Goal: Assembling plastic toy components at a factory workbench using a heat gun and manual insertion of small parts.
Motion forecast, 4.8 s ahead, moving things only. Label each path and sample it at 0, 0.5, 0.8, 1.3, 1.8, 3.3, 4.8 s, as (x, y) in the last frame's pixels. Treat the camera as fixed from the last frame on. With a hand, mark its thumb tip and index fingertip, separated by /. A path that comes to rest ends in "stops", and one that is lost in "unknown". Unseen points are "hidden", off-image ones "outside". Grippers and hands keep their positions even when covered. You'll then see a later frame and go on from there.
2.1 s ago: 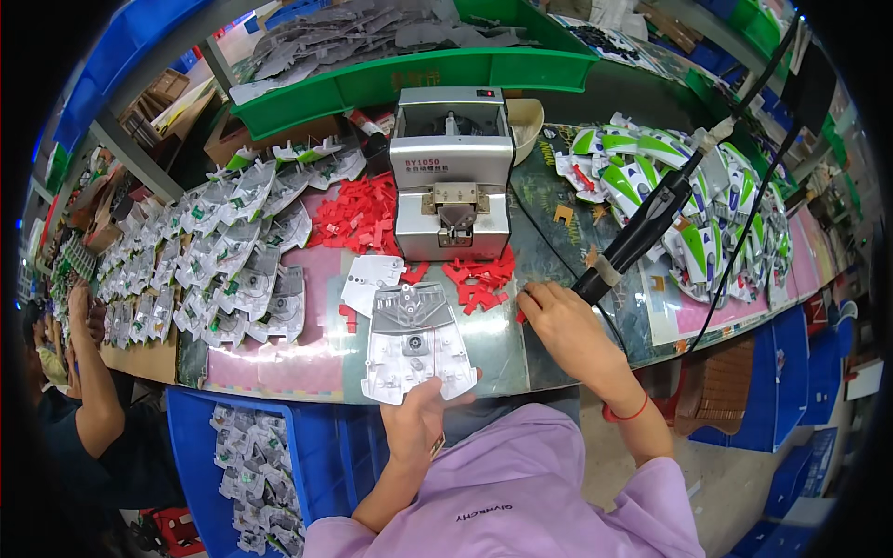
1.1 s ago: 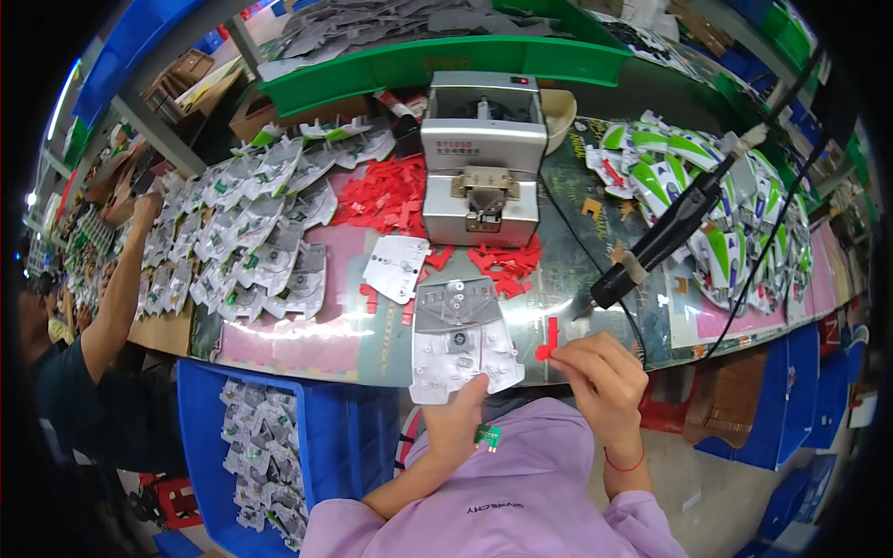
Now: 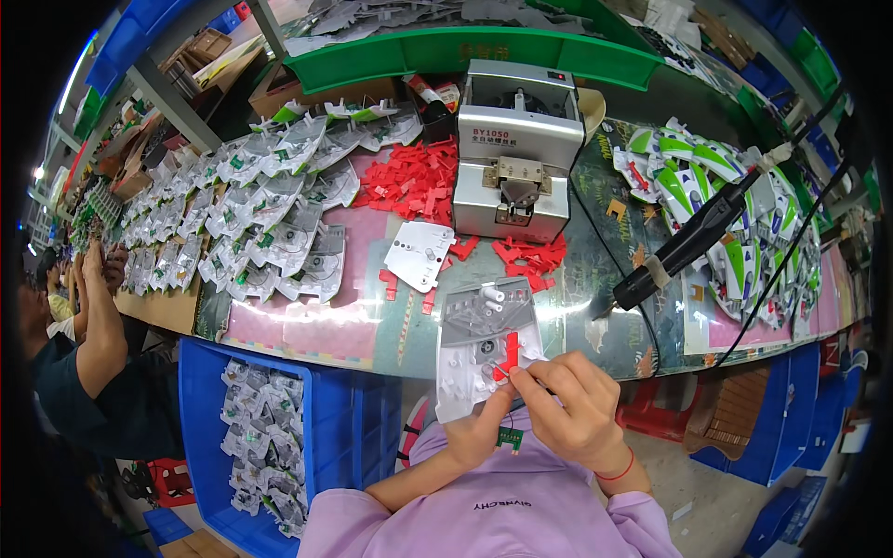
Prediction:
white and green toy shell with green circuit board: (483, 346) (477, 348) (465, 350) (478, 420) (484, 423) (506, 434) (488, 394)
red plastic lever: (509, 359) (497, 358) (483, 367) (472, 431) (475, 438) (492, 449) (480, 412)
red plastic lever: (428, 299) (428, 299) (428, 299) (428, 299) (429, 304) (487, 429) (478, 381)
white plastic cover plate: (419, 254) (419, 254) (419, 254) (419, 254) (419, 254) (419, 254) (448, 254)
left hand: (505, 390)/(497, 366) (491, 386)/(480, 363) (466, 383)/(443, 345) (455, 428)/(466, 395) (462, 432)/(474, 404) (484, 442)/(508, 400) (463, 400)/(481, 362)
right hand: (535, 391)/(520, 374) (519, 401)/(504, 378) (492, 403)/(480, 386) (516, 327)/(514, 320) (449, 309)/(432, 303) (504, 414)/(500, 406) (501, 239)/(494, 232)

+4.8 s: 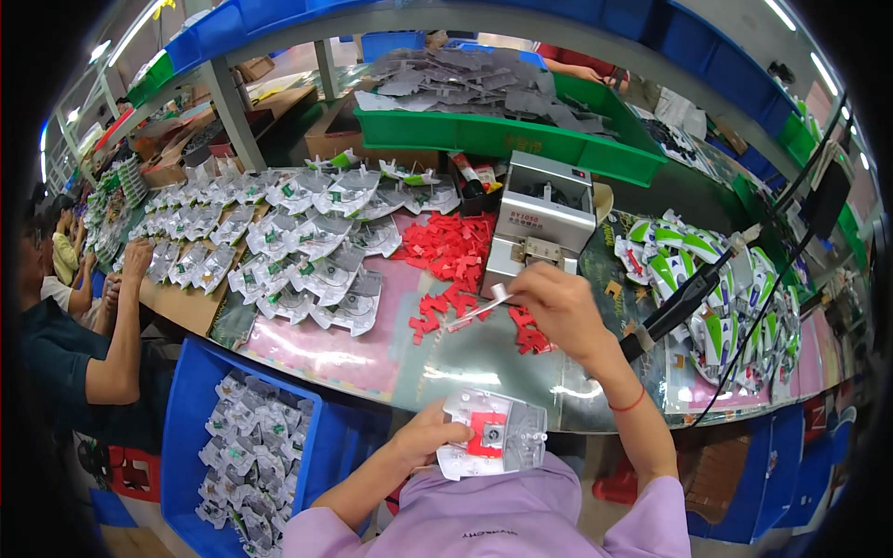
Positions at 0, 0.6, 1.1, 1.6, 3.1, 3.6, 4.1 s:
white and green toy shell with green circuit board: (493, 434) (524, 410) (538, 413) (553, 413) stops
red plastic lever: (484, 449) (518, 426) (533, 428) (552, 432) (551, 437) stops
red plastic lever: (487, 420) (522, 396) (530, 397) (548, 396) (546, 400) stops
white plastic cover plate: (477, 310) (569, 403) (570, 407) (592, 409) (591, 415) (597, 418) (589, 424)
left hand: (472, 436)/(488, 407) (510, 413)/(524, 391) (525, 417)/(539, 392) (546, 419)/(563, 392) (553, 419)/(564, 383) (552, 419)/(560, 401) (549, 423)/(557, 406)
right hand: (520, 303)/(516, 296) (594, 390)/(597, 379) (607, 391)/(603, 376) (608, 411)/(609, 397) (607, 424)/(609, 411) (605, 429)/(611, 413) (601, 439)/(605, 421)

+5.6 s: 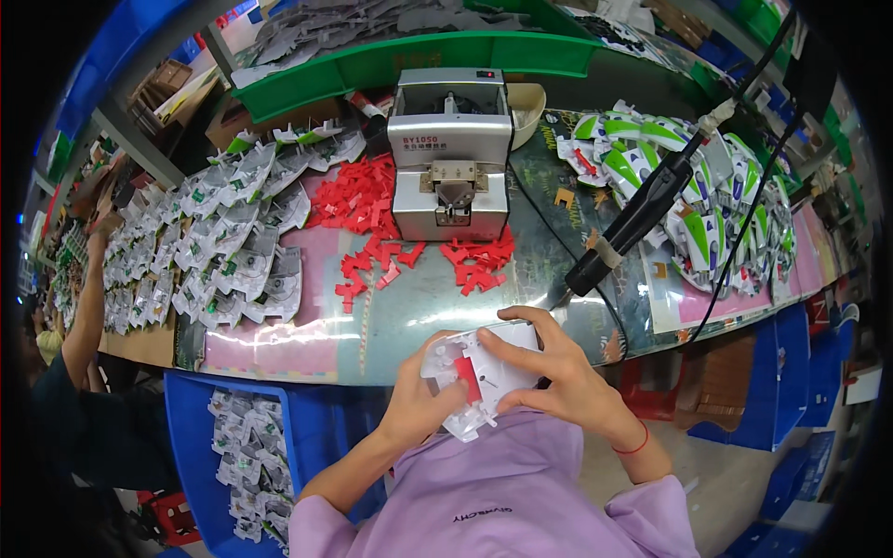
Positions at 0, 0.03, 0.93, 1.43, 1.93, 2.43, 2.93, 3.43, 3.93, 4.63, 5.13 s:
white and green toy shell with green circuit board: (477, 375) (478, 374) (458, 347) (438, 320) (409, 304) (414, 301) (422, 306) (435, 312) (446, 317) (454, 319) (439, 305)
red plastic lever: (473, 392) (474, 391) (448, 359) (435, 343) (412, 327) hidden hidden hidden hidden (447, 342) (437, 329)
red plastic lever: (463, 368) (464, 367) (439, 337) (421, 315) (397, 302) (402, 298) (410, 296) (422, 304) (434, 308) (445, 309) (428, 299)
white plastic cover plate: (505, 363) (506, 361) (481, 340) (458, 307) (430, 290) (435, 287) (444, 295) (454, 298) (467, 305) (474, 316) (457, 289)
black electric screwdriver: (632, 225) (632, 225) (632, 225) (601, 177) (546, 98) (525, 125) (517, 160) (533, 118) (509, 118) (523, 188) (536, 121)
left hand: (468, 388)/(471, 345) (467, 387)/(469, 343) (470, 356)/(465, 323) (450, 329)/(443, 298) (421, 307)/(416, 281) (428, 303)/(421, 284) (434, 305)/(427, 281) (443, 314)/(441, 293) (455, 319)/(452, 294) (466, 324)/(469, 302) (450, 307)/(449, 290)
right hand: (506, 413)/(482, 342) (507, 412)/(481, 341) (676, 271)/(697, 247) (560, 204)/(567, 189) (452, 148)/(529, 77) (443, 207)/(447, 217) (469, 278)/(461, 175) (457, 162)/(467, 173) (448, 184)/(454, 160) (453, 284)/(450, 263) (454, 169)/(460, 171)

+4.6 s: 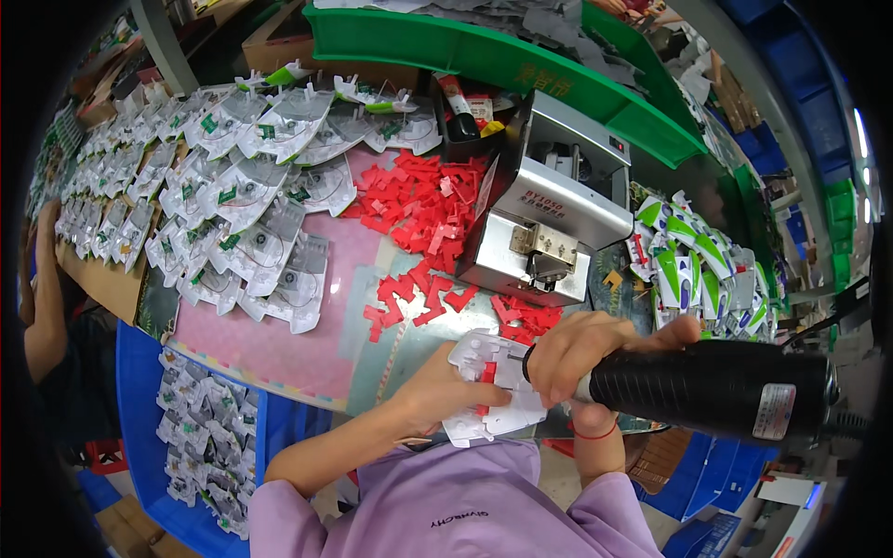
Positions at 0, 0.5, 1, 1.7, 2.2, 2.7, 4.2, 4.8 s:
white and green toy shell with green circuit board: (495, 386) (479, 358) (468, 349) (483, 370) (474, 370) (495, 406) (741, 413) (774, 297)
red plastic lever: (483, 407) (474, 390) (465, 373) (477, 387) hidden hidden hidden hidden
red plastic lever: (488, 372) (467, 351) (457, 340) (474, 351) (461, 358) (457, 393) hidden hidden
white plastic cover plate: (516, 389) (501, 351) (492, 338) (511, 355) (499, 349) (508, 383) hidden hidden
black electric screwdriver: (684, 385) (706, 304) (679, 331) (662, 434) (654, 413) (660, 334) (671, 334) (671, 334)
left hand: (510, 399)/(512, 370) (492, 370)/(489, 347) (484, 356)/(479, 328) (502, 374)/(495, 337) (491, 378)/(479, 338) (490, 410)/(490, 350) (566, 476)/(572, 434) (552, 459)/(554, 422)
right hand: (584, 432)/(574, 397) (612, 301)/(596, 282) (624, 384)/(671, 254) (577, 485)/(575, 439) (580, 476)/(552, 431) (642, 337)/(645, 306) (726, 428)/(726, 414) (774, 304)/(780, 288)

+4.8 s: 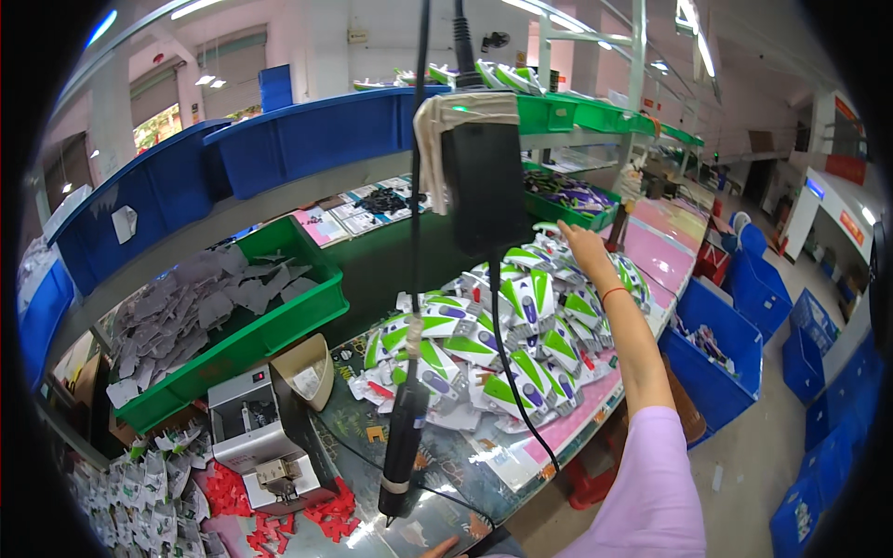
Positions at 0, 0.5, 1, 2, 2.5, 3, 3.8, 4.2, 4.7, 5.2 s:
white and green toy shell with green circuit board: (558, 240) (562, 250) (517, 277) hidden hidden hidden hidden hidden hidden hidden
white and green toy shell with tan circuit board: hidden hidden hidden (161, 537) (157, 528) outside outside outside outside outside
left hand: outside/(453, 546) outside/(453, 548) outside/(390, 555) (174, 515)/(168, 504) (161, 501)/(159, 502) outside outside outside outside outside
right hand: (572, 239)/(560, 223) (580, 245)/(568, 240) (513, 471)/(495, 471) outside outside (368, 543)/(347, 505) (370, 550)/(342, 527) outside outside outside

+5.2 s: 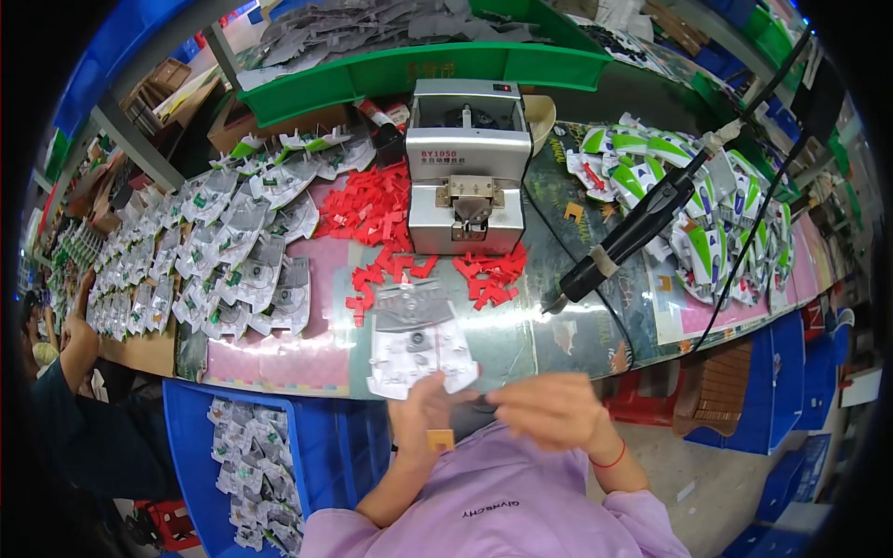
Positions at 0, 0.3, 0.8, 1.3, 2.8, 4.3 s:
white and green toy shell with tan circuit board: (419, 339) (399, 333) (407, 332) (410, 335) (451, 363) (456, 424)
red plastic lever: hidden hidden (500, 294) (514, 337) (471, 369) (451, 439)
left hand: (436, 378)/(430, 344) (415, 369)/(410, 335) (423, 370)/(416, 336) (422, 372)/(414, 338) (472, 401)/(464, 385) (434, 438)/(443, 403)
right hand: (507, 424)/(507, 411) (537, 310)/(528, 277) (521, 290)/(513, 277) (539, 334)/(529, 321) (502, 398)/(483, 383) (413, 288)/(419, 278)

